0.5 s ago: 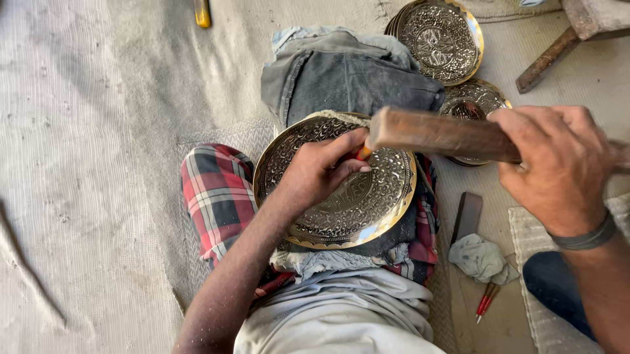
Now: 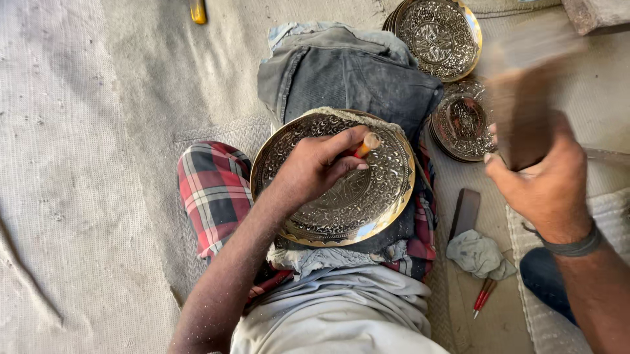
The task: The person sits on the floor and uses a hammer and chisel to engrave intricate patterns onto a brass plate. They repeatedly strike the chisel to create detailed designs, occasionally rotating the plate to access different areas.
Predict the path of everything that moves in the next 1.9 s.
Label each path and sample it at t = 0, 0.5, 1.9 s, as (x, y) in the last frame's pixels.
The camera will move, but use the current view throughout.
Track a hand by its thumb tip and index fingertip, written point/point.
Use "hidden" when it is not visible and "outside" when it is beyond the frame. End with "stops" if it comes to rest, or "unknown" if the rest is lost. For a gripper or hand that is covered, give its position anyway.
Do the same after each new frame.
wooden block mallet: (527, 108) (470, 136) (486, 137)
right hand: (493, 165)/(507, 121) (481, 164)/(494, 126) (474, 166)/(494, 146)

